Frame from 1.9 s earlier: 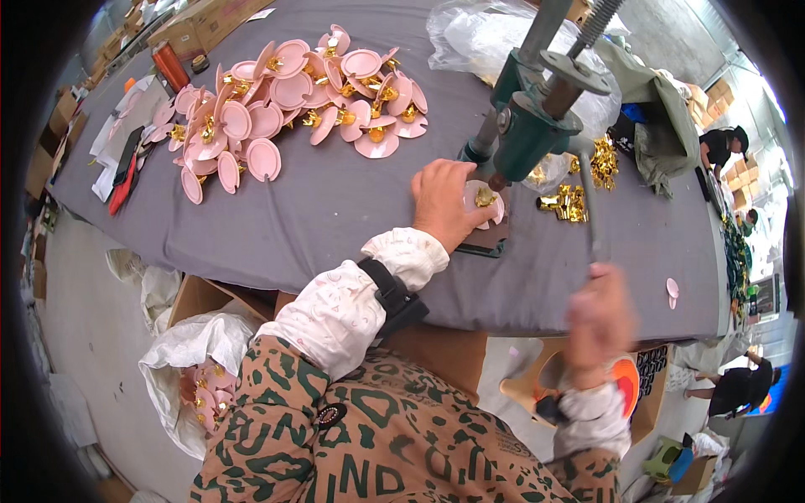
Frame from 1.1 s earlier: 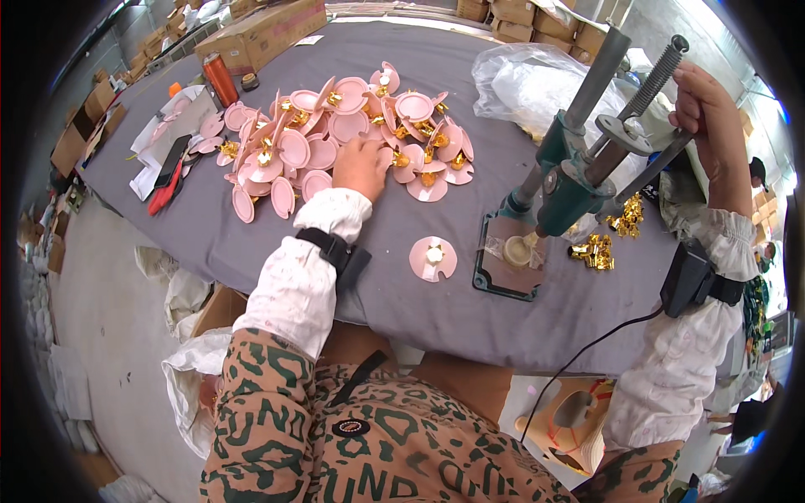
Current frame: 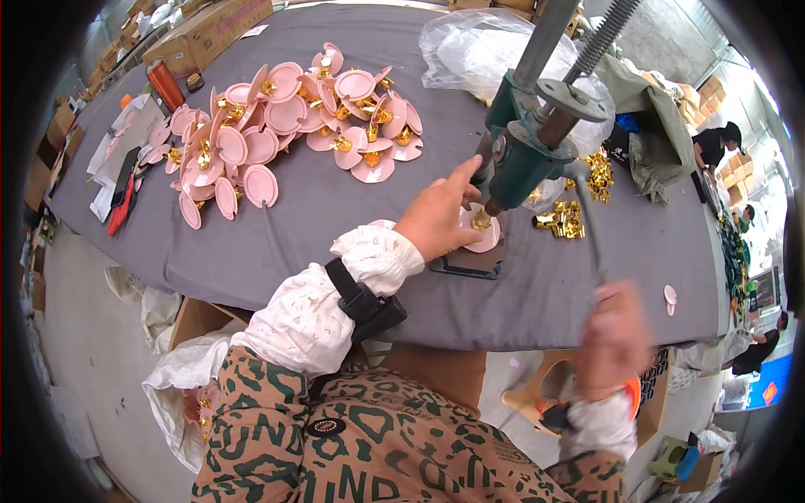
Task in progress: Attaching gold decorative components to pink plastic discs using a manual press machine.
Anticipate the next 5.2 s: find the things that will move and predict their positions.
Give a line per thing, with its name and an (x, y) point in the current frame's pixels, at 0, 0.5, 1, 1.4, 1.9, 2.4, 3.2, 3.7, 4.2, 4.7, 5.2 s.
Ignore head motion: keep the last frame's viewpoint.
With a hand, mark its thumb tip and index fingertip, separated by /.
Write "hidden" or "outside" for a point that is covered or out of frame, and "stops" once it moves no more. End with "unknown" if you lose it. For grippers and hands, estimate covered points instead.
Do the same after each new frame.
metal press lever: (591, 233) (634, 124) (624, 125) (608, 106) (612, 136) (614, 176) (620, 118) (621, 121) (621, 124) (622, 128) (609, 115)
pink disc with gold knob: (381, 226) (381, 226) (381, 226) (381, 226) (381, 226) (381, 226) (370, 258) (170, 370) hidden hidden hidden
pink disc with gold knob: (479, 228) (463, 216) (383, 223) (383, 223) (383, 223) (383, 223) (384, 241) (173, 346) hidden hidden hidden
pink disc with gold knob: hidden hidden (364, 135) (451, 201) (477, 223) (482, 228) (401, 218) (170, 323) hidden hidden hidden
pink disc with gold knob: (226, 197) (226, 197) (226, 197) (226, 197) (226, 197) (226, 197) (226, 197) (226, 197) (226, 197) (351, 189) (483, 227)
left hand: (476, 232)/(472, 156) (467, 215)/(457, 161) (365, 144)/(360, 123) (447, 201)/(456, 150) (473, 227)/(472, 155) (490, 232)/(483, 193) (385, 241)/(404, 211) (183, 346)/(182, 316) (231, 257)/(222, 235) (358, 197)/(354, 174) (483, 235)/(479, 211)
right hand: (597, 322)/(594, 327) (656, 18)/(631, 12) (650, 19)/(626, 10) (610, 2)/(610, 6) (671, 41)/(651, 25) (685, 149)/(668, 133) (635, 5)/(616, 5) unknown

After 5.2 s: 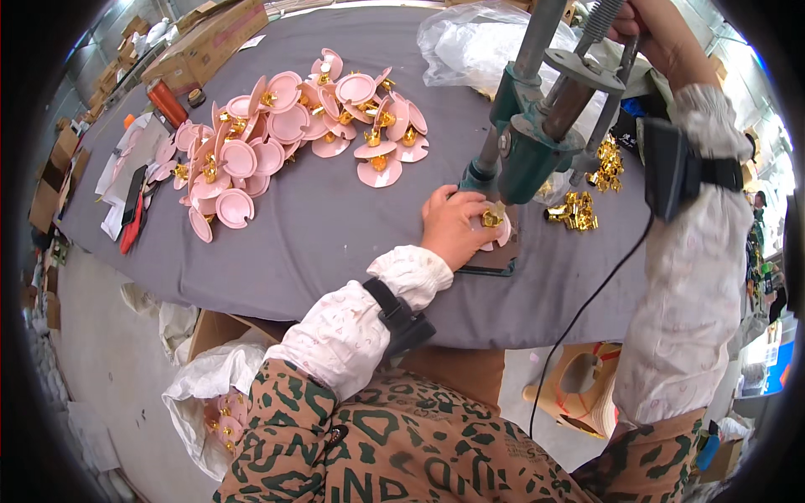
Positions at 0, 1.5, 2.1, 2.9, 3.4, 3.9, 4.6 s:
metal press lever: (611, 103) (621, 104) (625, 167) (629, 115) (627, 111) (619, 207) (627, 107)
pink disc with gold knob: (492, 225) (390, 254) stops
pink disc with gold knob: hidden (381, 145) (486, 224) (402, 231) (392, 226) (382, 221) hidden
pink disc with gold knob: (379, 170) (379, 170) (379, 170) (379, 170) (460, 213) (488, 225) (452, 211)
left hand: (493, 233)/(487, 209) (391, 148)/(371, 121) (485, 223)/(473, 175) (412, 207)/(404, 175) (458, 203)/(459, 163) (479, 230)/(473, 172) (457, 204)/(446, 171)
right hand: outside outside (691, 136)/(671, 119) outside outside/(631, 1) (654, 236)/(654, 226) outside

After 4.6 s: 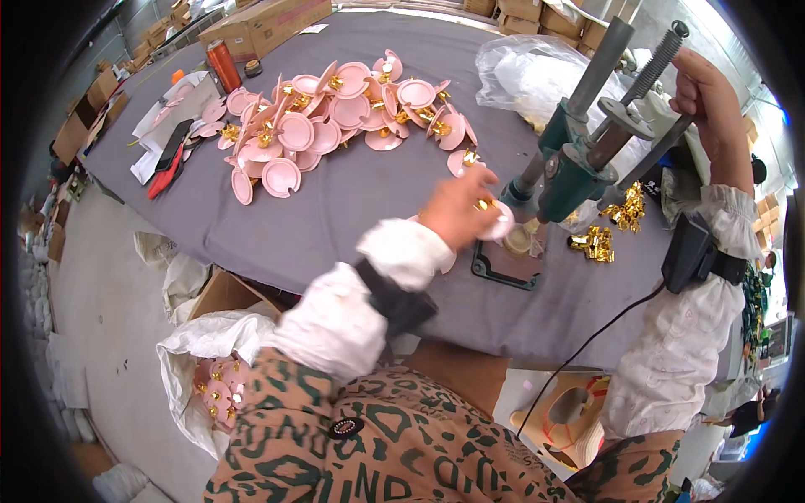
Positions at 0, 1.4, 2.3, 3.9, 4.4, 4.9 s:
pink disc with gold knob: (433, 246) (433, 246) (433, 246) hidden (374, 252) hidden
pink disc with gold knob: (280, 177) (280, 177) (370, 218) (504, 221) (393, 228) hidden
left hand: (497, 215)/(491, 185) (252, 289)/(244, 270) (358, 231)/(352, 219) (509, 217)/(508, 181) (391, 234)/(389, 220) (221, 279)/(210, 260)
right hand: (673, 53)/(658, 54) (687, 76)/(667, 65) (701, 76)/(685, 72) (694, 77)/(691, 81) (663, 44)/(677, 73) (668, 60)/(663, 66)

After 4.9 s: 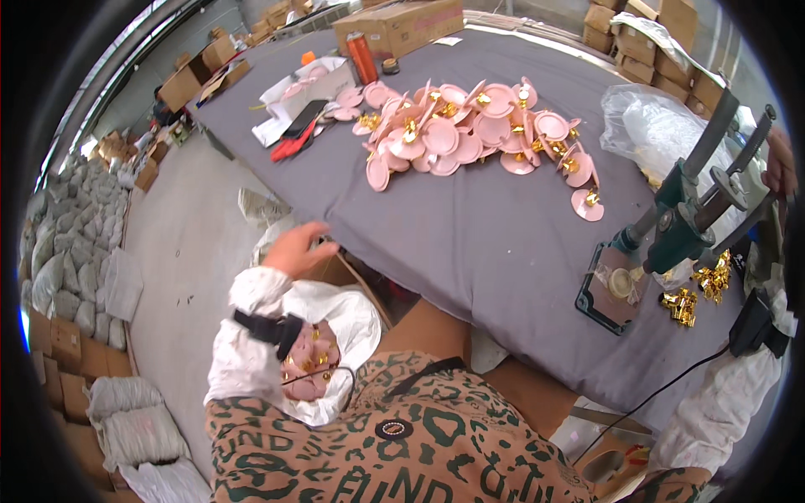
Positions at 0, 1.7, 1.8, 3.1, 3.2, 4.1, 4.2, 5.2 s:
metal press lever: (742, 229) (751, 235) (749, 236) (757, 245) (734, 252) (751, 233) stops
pink disc with gold knob: hidden (579, 169) (585, 172) (641, 298) (616, 281) (545, 292) (542, 291) hidden
pink disc with gold knob: hidden (559, 239) (559, 239) (559, 239) (559, 239) (559, 239) (559, 239) (616, 283)
left hand: (334, 249)/(326, 230) (560, 165)/(561, 157) (568, 169)/(571, 162) (639, 298)/(650, 256) (612, 285)/(619, 238) (552, 285)/(567, 256) (549, 256)/(560, 231) (611, 287)/(604, 263)

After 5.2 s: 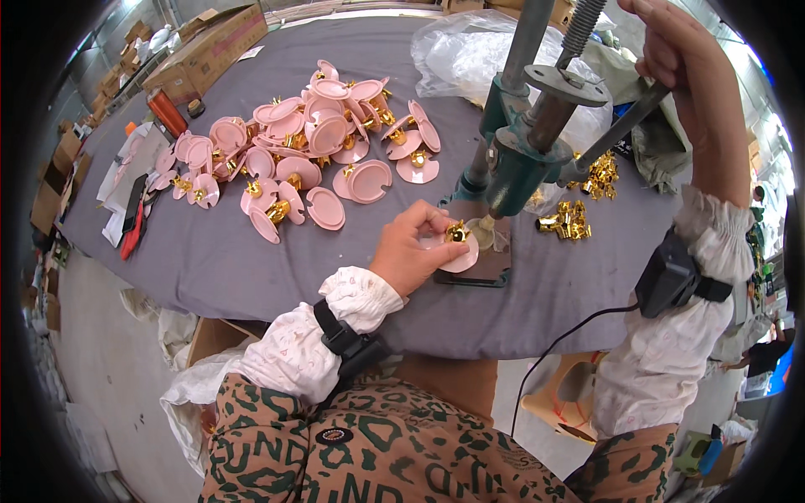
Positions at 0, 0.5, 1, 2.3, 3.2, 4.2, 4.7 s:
metal press lever: (621, 128) (603, 106) (584, 232) (614, 114) (616, 116) (626, 126) (621, 119)
pink disc with gold knob: (457, 248) (488, 236) (483, 239) hidden hidden hidden hidden
pink disc with gold knob: (326, 209) (326, 209) (326, 209) (326, 209) (473, 235) (483, 230) (383, 254)
left hand: (460, 247)/(442, 226) (489, 239)/(476, 195) (489, 240)/(485, 192) (200, 374)/(186, 358) (477, 243)/(467, 225) (481, 239)/(472, 217) (367, 195)/(357, 170)
right hand: outside/(631, 6) outside (585, 322)/(584, 327) outside outside/(625, 4) (657, 17)/(632, 14) (641, 0)/(616, 3)

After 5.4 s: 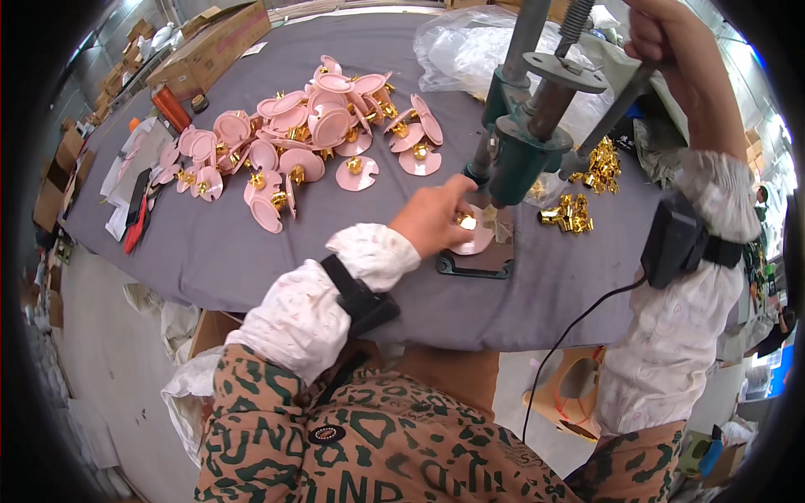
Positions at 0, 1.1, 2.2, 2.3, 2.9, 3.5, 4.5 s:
metal press lever: (614, 113) (609, 105) (609, 111) (613, 112) (617, 110) (589, 227) (626, 116)
pink disc with gold knob: (470, 233) (423, 200) hidden hidden hidden hidden hidden
pink disc with gold knob: (289, 196) (289, 196) (290, 196) (294, 194) (489, 230) (496, 228) (340, 240)
pink disc with gold knob: (265, 213) (265, 213) (238, 203) (240, 201) (286, 240) (286, 240) (426, 214)
left hand: (468, 231)/(470, 188) (432, 199)/(426, 166) (289, 198)/(283, 187) (293, 199)/(288, 187) (486, 233)/(479, 190) (495, 232)/(488, 185) (426, 216)/(420, 192)
right hand: outside outside outside outside outside (581, 317)/(576, 322) outside/(633, 2)

